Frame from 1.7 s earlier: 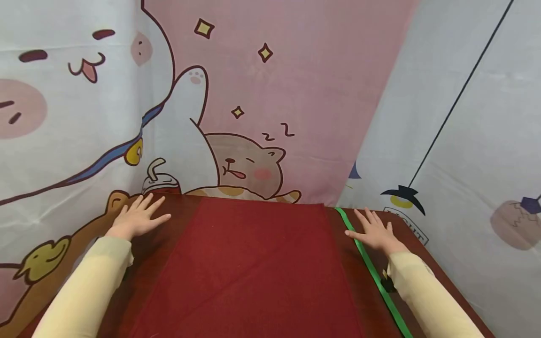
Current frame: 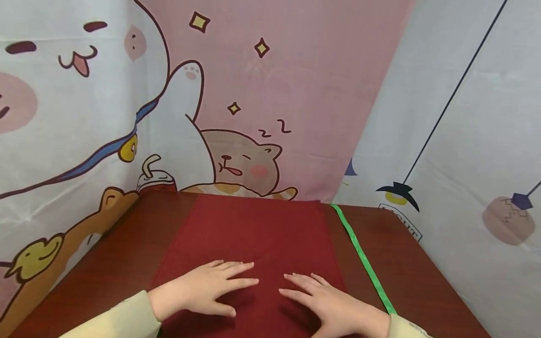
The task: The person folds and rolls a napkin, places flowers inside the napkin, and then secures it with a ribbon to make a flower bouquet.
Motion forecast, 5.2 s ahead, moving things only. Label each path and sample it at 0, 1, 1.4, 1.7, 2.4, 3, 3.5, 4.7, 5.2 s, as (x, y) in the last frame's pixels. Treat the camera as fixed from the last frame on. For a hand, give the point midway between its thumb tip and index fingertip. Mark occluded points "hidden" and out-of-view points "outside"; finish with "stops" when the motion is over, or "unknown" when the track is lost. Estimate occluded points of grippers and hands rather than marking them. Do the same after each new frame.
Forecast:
left hand: (252, 298) outside outside outside outside outside outside (251, 319) (247, 315)
right hand: (297, 318) outside outside outside outside (332, 314) (329, 296) (333, 259) (326, 248)

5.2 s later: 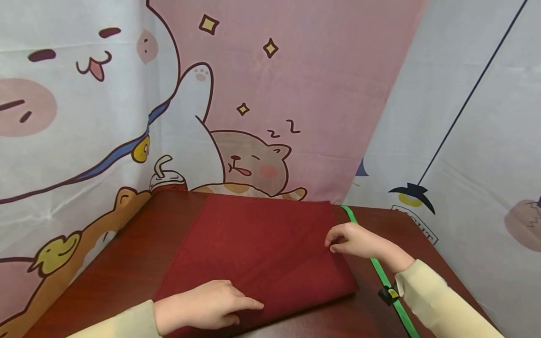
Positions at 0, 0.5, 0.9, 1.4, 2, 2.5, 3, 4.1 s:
dark red cloth napkin: (261, 257) (260, 255) (260, 252) (257, 250) (256, 248) (254, 247) (251, 245) (244, 242)
left hand: (254, 316) (250, 306) (246, 299) (241, 290) (236, 280) (231, 275) (226, 270) (210, 259)
right hand: (335, 250) (327, 236) (318, 225) (307, 211) (296, 198) (289, 192) (279, 186) (256, 179)

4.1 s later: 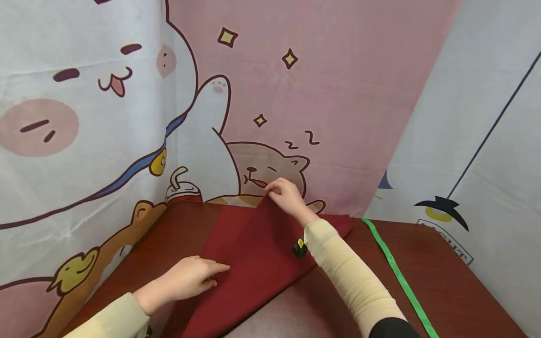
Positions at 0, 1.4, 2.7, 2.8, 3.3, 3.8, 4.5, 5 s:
dark red cloth napkin: (260, 257) (253, 257) (246, 254) stops
left hand: (227, 277) (214, 270) (206, 265) (205, 264) (202, 263) (200, 265) (202, 270) (203, 270)
right hand: (274, 192) (259, 188) (246, 190) (246, 190) (243, 193) (241, 199) stops

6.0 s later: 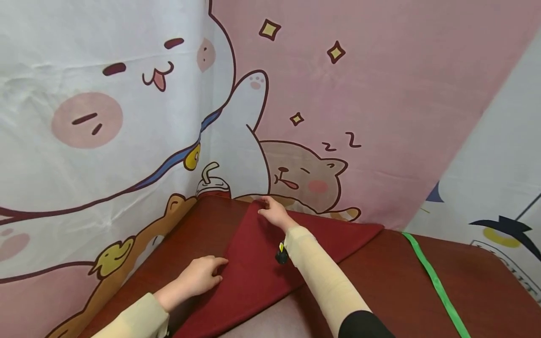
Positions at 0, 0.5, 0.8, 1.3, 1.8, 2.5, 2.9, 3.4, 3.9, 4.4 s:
left hand: (229, 271) (232, 275) (232, 275) (231, 280) (220, 329) outside outside outside outside outside
right hand: (266, 204) (265, 212) (264, 213) (262, 222) (293, 247) (344, 250) (359, 244) (368, 238) (334, 245) (239, 315)

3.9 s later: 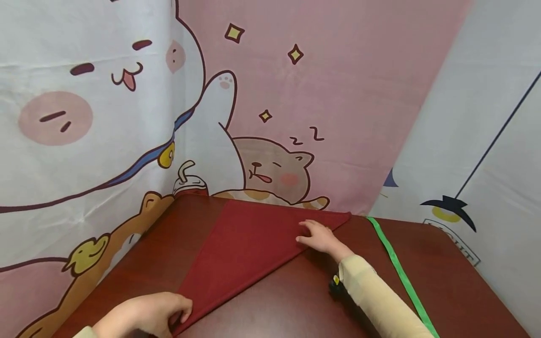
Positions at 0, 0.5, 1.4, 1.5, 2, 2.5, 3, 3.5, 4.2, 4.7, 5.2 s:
left hand: (182, 333) outside (169, 324) (164, 326) (183, 304) (185, 311) (179, 316) (175, 321) (185, 314) (192, 303) (195, 299)
right hand: (304, 231) (214, 296) (188, 326) (187, 327) (187, 316) (187, 308) (188, 312) (190, 317) (186, 317) (192, 311) (197, 307)

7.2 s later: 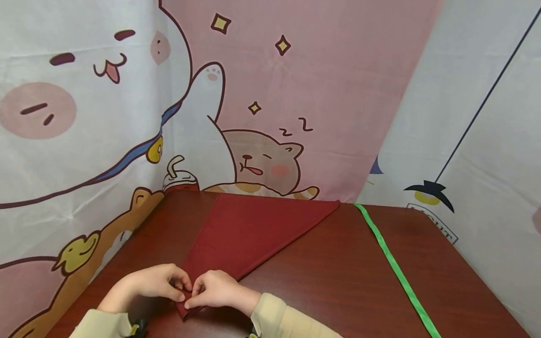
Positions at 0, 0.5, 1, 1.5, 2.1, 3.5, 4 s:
left hand: (190, 299) (183, 308) (172, 325) stops
right hand: (197, 306) (207, 306) (209, 304) (235, 289) (269, 263) (333, 212) (330, 210)

